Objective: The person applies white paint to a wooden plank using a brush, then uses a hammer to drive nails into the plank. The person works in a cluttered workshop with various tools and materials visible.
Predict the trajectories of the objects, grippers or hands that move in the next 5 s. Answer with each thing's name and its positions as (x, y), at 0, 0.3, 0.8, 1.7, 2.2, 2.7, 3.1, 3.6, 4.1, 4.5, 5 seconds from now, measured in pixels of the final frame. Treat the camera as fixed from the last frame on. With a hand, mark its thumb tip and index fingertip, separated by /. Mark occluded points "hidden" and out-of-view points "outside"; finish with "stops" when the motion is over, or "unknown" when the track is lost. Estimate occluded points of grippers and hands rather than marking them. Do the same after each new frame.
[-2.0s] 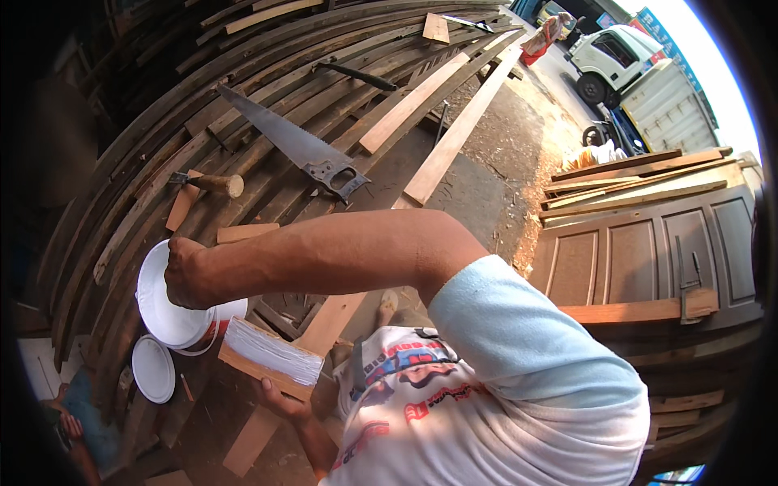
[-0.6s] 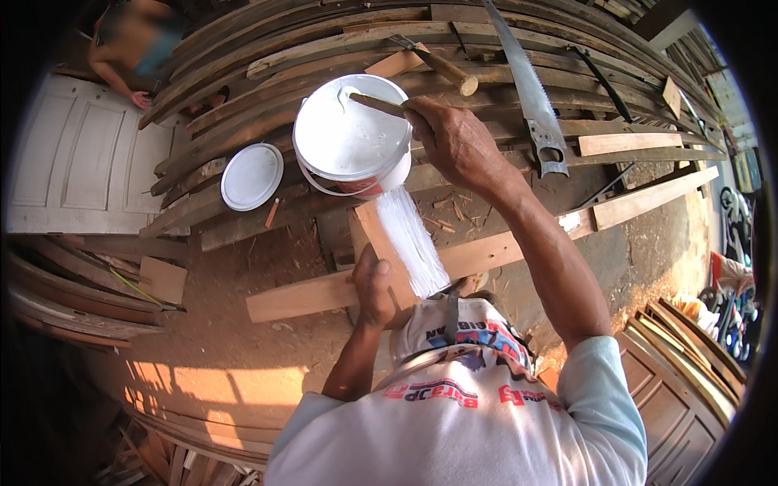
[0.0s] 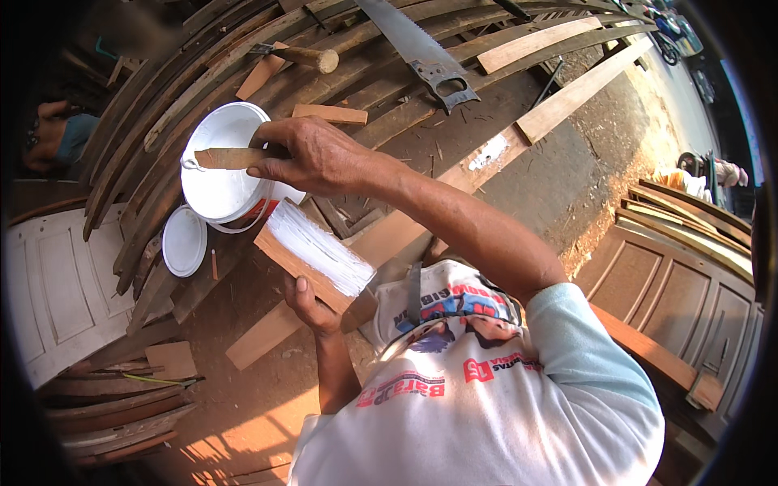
flat wooden spreader stick: (233, 158) (380, 148) (500, 187) (503, 188) (481, 186) (490, 184) (490, 190) (492, 206) (495, 202) (488, 202) (498, 184)
left hand: (307, 286)/(302, 256) (311, 283)/(299, 258) (303, 281)/(302, 249) (310, 276)/(297, 246) (306, 274)/(300, 253) (305, 281)/(302, 253) (303, 278)/(299, 252) (299, 278)/(287, 255) (304, 282)/(291, 258) (303, 277)/(298, 245) (301, 269)/(295, 244)
right hand: (258, 172)/(262, 152) (398, 184)/(394, 155) (518, 207)/(516, 183) (511, 209)/(506, 188) (501, 209)/(493, 189) (507, 209)/(499, 187) (508, 215)/(501, 194) (508, 230)/(501, 208) (511, 223)/(500, 203) (511, 226)/(503, 205) (514, 211)/(508, 184)

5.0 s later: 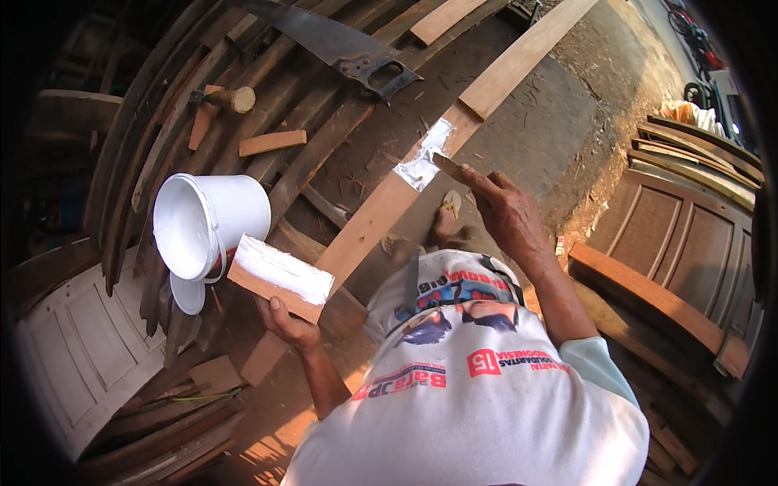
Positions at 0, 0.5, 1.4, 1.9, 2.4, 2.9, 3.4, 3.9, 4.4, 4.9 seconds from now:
flat wooden spreader stick: (453, 170) (445, 173) (429, 181) (443, 164) (437, 177) (451, 186) (438, 190) (415, 184) (447, 204) (440, 178)
right hand: (479, 195)/(465, 168) (475, 200)/(457, 172) (457, 208)/(442, 180) (469, 194)/(453, 164) (465, 204)/(450, 177) (478, 214)/(462, 189) (472, 218)/(454, 194) (456, 209)/(436, 186) (477, 228)/(459, 206) (477, 209)/(453, 181)

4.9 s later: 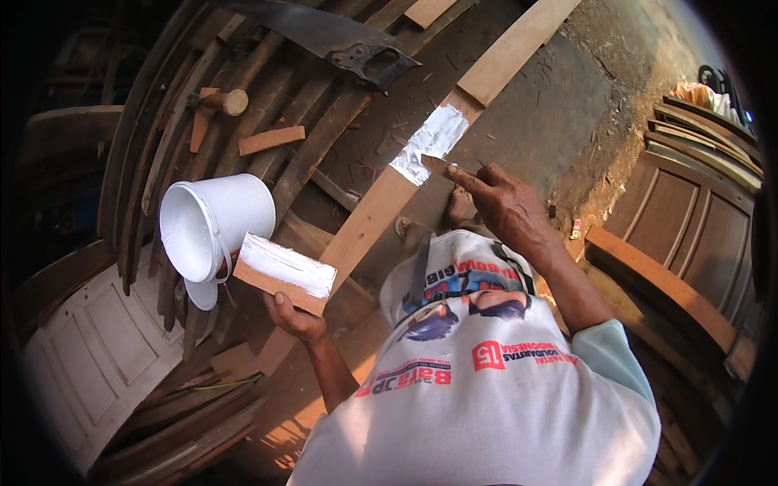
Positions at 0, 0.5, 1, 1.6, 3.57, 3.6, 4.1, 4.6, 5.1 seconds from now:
flat wooden spreader stick: (440, 168) (476, 109) (469, 106) (450, 129) (425, 160) (418, 168) (468, 119) (453, 120) (478, 119)
right hand: (480, 200)/(453, 171) (504, 148)/(490, 121) (495, 145)/(484, 123) (485, 162)/(468, 141) (466, 197)/(441, 170) (465, 197)/(440, 171) (495, 156)/(485, 133) (477, 156)/(465, 134) (498, 151)/(491, 130)

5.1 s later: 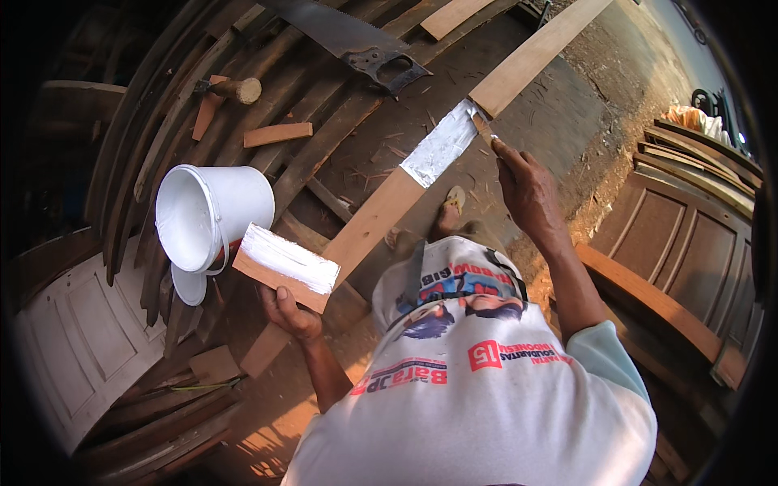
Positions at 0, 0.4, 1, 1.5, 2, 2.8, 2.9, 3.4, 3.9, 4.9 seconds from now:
short wooden block with one white-coated face: (286, 266) (286, 266) (287, 266) (284, 268) (285, 266) (284, 267) (284, 267) (293, 262) (296, 263) (300, 254)
flat wooden spreader stick: (484, 130) (477, 124) (512, 157) (499, 170) (470, 161) (498, 139) (494, 138) (502, 140) (237, 196) (213, 216)
left hand: (280, 291)/(271, 260) (280, 289)/(271, 257) (280, 291)/(270, 264) (278, 291)/(272, 265) (278, 288)/(273, 257) (277, 289)/(273, 259) (278, 289)/(272, 260) (283, 286)/(274, 256) (294, 285)/(300, 265) (297, 276)/(302, 258)
right hand: (501, 161)/(495, 141) (495, 161)/(489, 136) (522, 183)/(513, 177) (512, 184)/(503, 191) (498, 195)/(486, 168) (519, 164)/(520, 152) (518, 164)/(518, 153) (517, 171)/(515, 157) (283, 190)/(262, 178) (209, 202)/(212, 195)

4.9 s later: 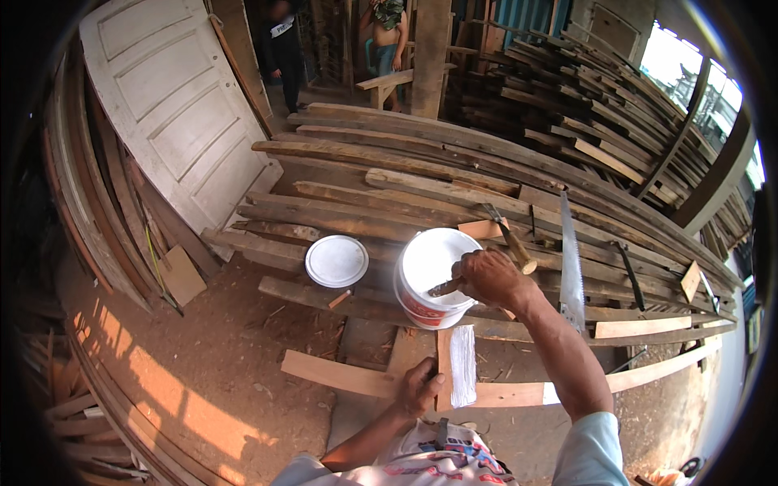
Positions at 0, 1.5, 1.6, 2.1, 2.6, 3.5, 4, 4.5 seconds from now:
short wooden block with one white-coated face: (455, 367) (455, 366) (456, 367) (455, 367) (455, 368) (458, 370) (443, 368) (438, 367)
flat wooden spreader stick: (447, 287) (474, 269) (476, 272) (481, 270) (514, 293) (573, 385) (566, 414) (583, 415)
left hand: (442, 375)/(444, 369) (441, 375)/(443, 370) (442, 376)/(444, 370) (442, 375)/(444, 369) (442, 375)/(445, 371) (443, 378)/(445, 372) (426, 375)/(439, 357) (424, 376)/(432, 348)
right hand: (461, 281)/(464, 280) (488, 293)/(488, 282) (489, 292)/(489, 283) (489, 291)/(489, 282) (516, 314)/(513, 309) (566, 401)/(560, 398) (560, 433)/(564, 428) (581, 431)/(579, 433)

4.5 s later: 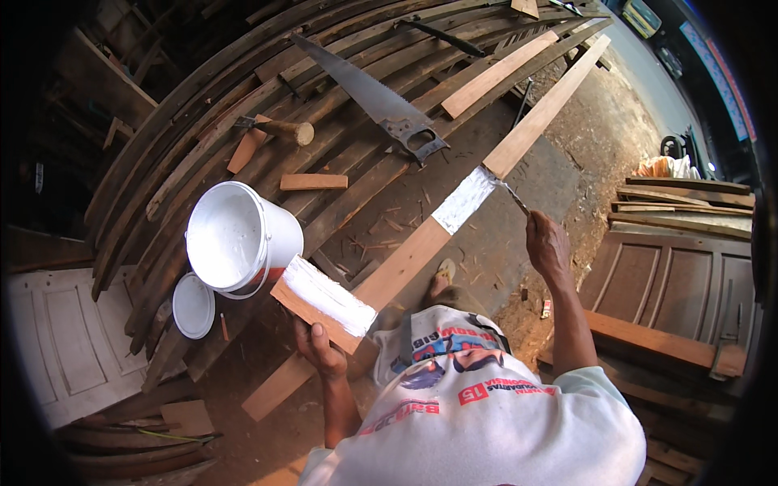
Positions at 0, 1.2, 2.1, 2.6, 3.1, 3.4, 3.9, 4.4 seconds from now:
short wooden block with one white-coated face: (323, 304) (331, 299) (336, 294) (328, 302) (338, 294) stops
flat wooden spreader stick: (515, 199) (502, 182) (500, 178) (499, 182) stops
left hand: (317, 328)/(304, 293) (322, 324)/(324, 307) (328, 317)/(331, 306) (320, 326)/(314, 292) (330, 315)/(332, 306) (333, 317)/(333, 304) (336, 312)/(333, 299) (338, 310)/(338, 298)
right hand: (529, 215)/(529, 217) (514, 199)/(516, 203) (510, 195)/(512, 198) (512, 198)/(514, 203) (515, 199)/(519, 207) (518, 199)/(521, 205) (517, 209)/(522, 208) (512, 205)/(514, 200)

